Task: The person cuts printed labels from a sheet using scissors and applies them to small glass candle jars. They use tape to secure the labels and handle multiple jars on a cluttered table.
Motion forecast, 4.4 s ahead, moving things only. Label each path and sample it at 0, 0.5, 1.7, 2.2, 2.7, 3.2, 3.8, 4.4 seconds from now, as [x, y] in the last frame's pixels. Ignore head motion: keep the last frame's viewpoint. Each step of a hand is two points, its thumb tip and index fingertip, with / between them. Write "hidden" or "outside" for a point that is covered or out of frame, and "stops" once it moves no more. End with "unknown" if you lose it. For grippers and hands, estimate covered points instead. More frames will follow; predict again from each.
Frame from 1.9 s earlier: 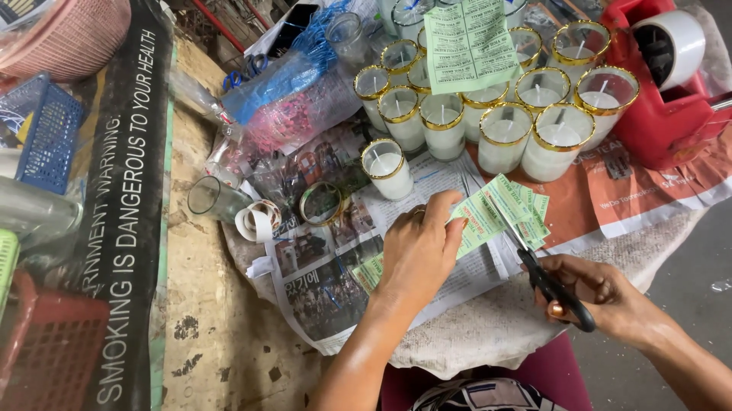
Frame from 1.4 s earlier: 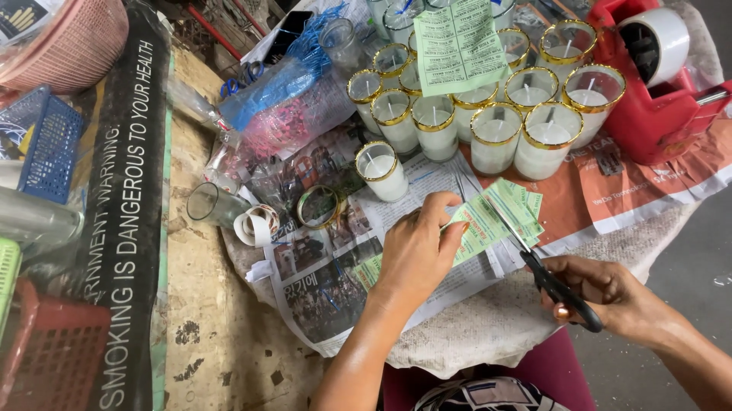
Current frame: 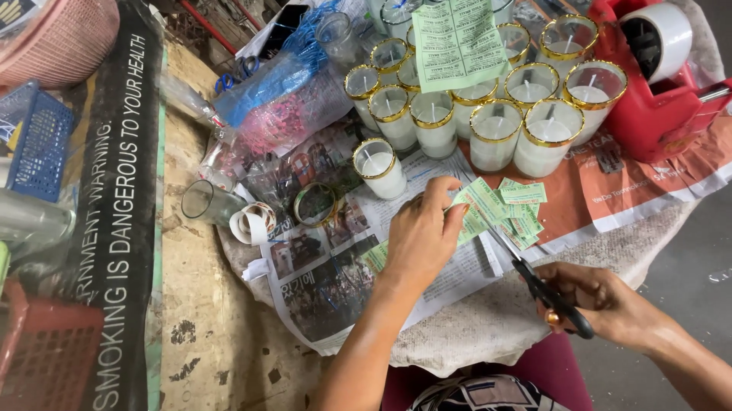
black-handled scissors: [528, 274] [528, 268] [544, 254] [542, 281] [536, 270] [536, 265] [551, 265] [524, 272]
strip of green printed labels: [471, 212] [472, 217] [452, 232] [452, 224] [460, 233] [467, 238] [446, 223] [461, 228]
left hand: [461, 207]/[455, 189] [462, 210]/[459, 192] [426, 238]/[430, 223] [418, 236]/[422, 218] [430, 242]/[432, 226] [438, 246]/[440, 230] [426, 231]/[428, 214] [436, 233]/[441, 214]
right hand: [545, 312]/[525, 288] [546, 309]/[526, 287] [554, 294]/[543, 273] [561, 319]/[542, 303] [554, 313]/[536, 291] [555, 310]/[534, 280] [564, 307]/[547, 275] [542, 317]/[521, 288]

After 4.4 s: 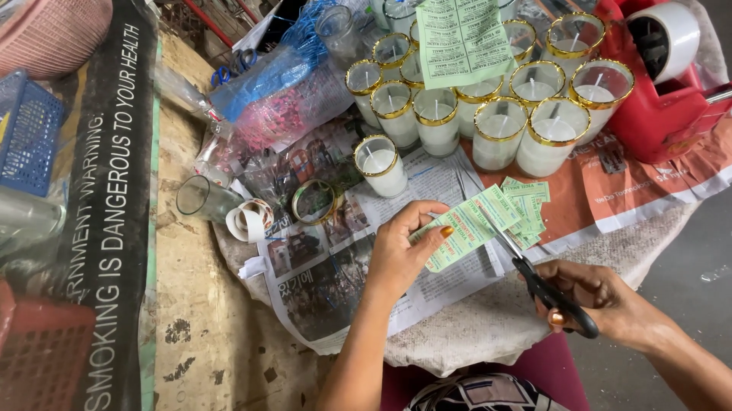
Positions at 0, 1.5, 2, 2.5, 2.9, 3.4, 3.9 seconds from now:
black-handled scissors: [528, 272] [525, 272] [523, 269] [530, 259] [547, 259] [524, 267] [524, 264]
strip of green printed labels: [467, 227] [469, 219] [473, 222] [482, 222] [468, 205] [473, 210] [477, 215]
left hand: [441, 231]/[446, 213] [459, 216]/[453, 192] [466, 216]/[457, 196] [477, 218]/[463, 192] [451, 210]/[439, 181] [458, 215]/[443, 182] [465, 218]/[449, 185]
right hand: [547, 317]/[525, 288] [541, 316]/[522, 289] [536, 310]/[518, 283] [543, 299]/[530, 278] [556, 299]/[542, 273] [536, 303]/[518, 283] [534, 301]/[520, 279]

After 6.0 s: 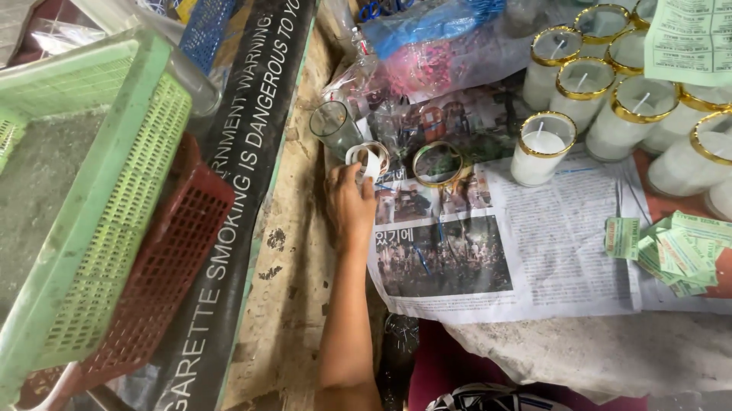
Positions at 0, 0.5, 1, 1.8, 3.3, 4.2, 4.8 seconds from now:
gold-rimmed glass candle jar: [541, 150] [541, 150] [541, 150] [533, 161] [550, 165] [539, 167] [538, 173]
small white tape roll: [368, 161] [380, 168] [398, 196] stops
small green printed label: hidden hidden hidden hidden [555, 190] [534, 188] [530, 194]
left hand: [366, 182]/[360, 167] [380, 192]/[379, 184] [500, 206]/[472, 159] [545, 189]/[518, 155] [555, 201]/[550, 163] [535, 198]/[516, 164] [531, 202]/[520, 158]

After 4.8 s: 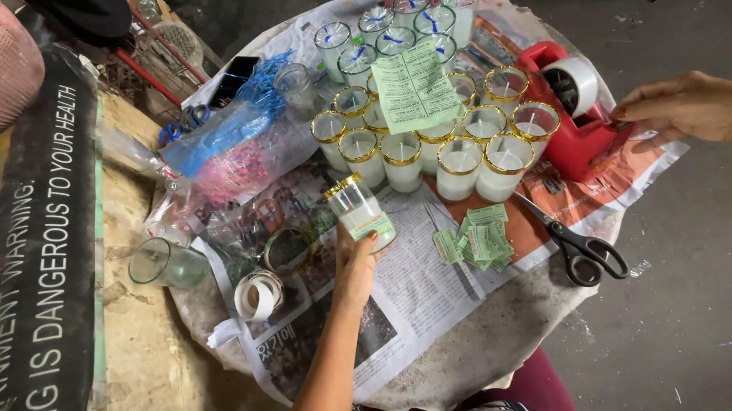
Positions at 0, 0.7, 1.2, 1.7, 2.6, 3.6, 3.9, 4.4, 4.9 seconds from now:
gold-rimmed glass candle jar: [360, 213] [364, 208] [367, 205] [368, 204] [376, 210] [371, 203] [375, 205] [374, 213] [371, 213]
small green printed label: [371, 228] [375, 221] [383, 220] [384, 218] [372, 224] [393, 208] [397, 210] [398, 220] [393, 218]
left hand: [372, 236]/[350, 203] [376, 230]/[350, 202] [384, 226]/[366, 193] [386, 222]/[367, 194] [372, 233]/[389, 204] [384, 221]/[370, 195] [386, 223]/[370, 198] [381, 234]/[369, 206] [376, 234]/[364, 206]
right hand: [620, 112]/[610, 118] [621, 171]/[609, 159] [402, 202]/[412, 212] [397, 201]/[404, 214] [400, 217]/[403, 206] [394, 230]/[387, 181] [419, 230]/[405, 177] [642, 98]/[637, 103] [640, 105]/[640, 110]

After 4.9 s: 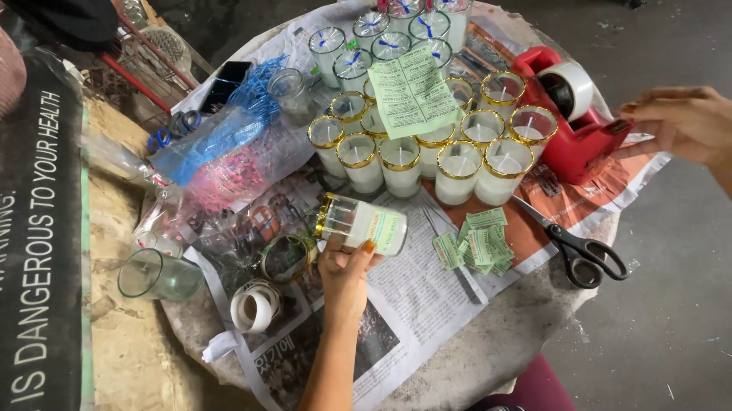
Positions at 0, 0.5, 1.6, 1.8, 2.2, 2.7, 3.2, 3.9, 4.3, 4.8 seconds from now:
gold-rimmed glass candle jar: [363, 225] [360, 220] [351, 223] [347, 221] [347, 220] [372, 233] [379, 237] stops
small green printed label: [385, 229] [382, 222] [384, 206] [382, 211] [367, 211] hidden hidden hidden hidden hidden
curled white tape backing strip: hidden hidden hidden hidden hidden hidden [259, 308] [210, 309] [277, 333] [315, 358]
left hand: [368, 246]/[355, 217] [371, 241]/[356, 216] [384, 239]/[332, 212] [383, 232]/[335, 205] [360, 220]/[348, 219] [379, 266]/[350, 218] [250, 333]/[238, 321] [210, 316]/[217, 323] [261, 355]/[267, 351] [293, 364]/[296, 366]
right hand: [627, 113]/[627, 118] [626, 157]/[622, 156] [392, 223]/[402, 237] [383, 221]/[394, 238] [370, 235]/[393, 234] [431, 286]/[432, 272] [319, 317]/[313, 313] [266, 310]/[255, 298] [295, 272]/[280, 267] [268, 335]/[279, 329]

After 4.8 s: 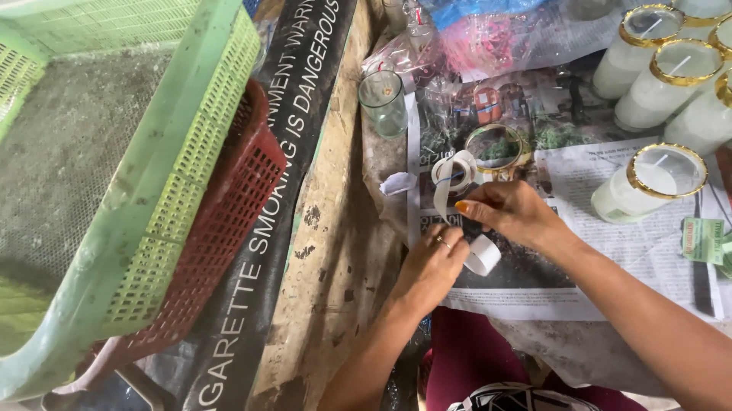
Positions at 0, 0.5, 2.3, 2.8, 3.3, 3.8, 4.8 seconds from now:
black-handled scissors: hidden hidden hidden [547, 221] [531, 212] [584, 250] outside
curled white tape backing strip: [482, 253] [495, 277] [483, 190] [478, 192] [479, 195] [393, 260] hidden
left hand: [461, 245]/[460, 249] [459, 258]/[474, 258] [458, 186]/[458, 174] [459, 191]/[456, 174] [459, 193]/[454, 173] [377, 258]/[376, 240] [478, 201]/[475, 175]
right hand: [461, 207]/[464, 209] [474, 220]/[469, 223] outside/[715, 299] [572, 245]/[543, 215] [562, 234]/[527, 209] [628, 288]/[599, 251] outside

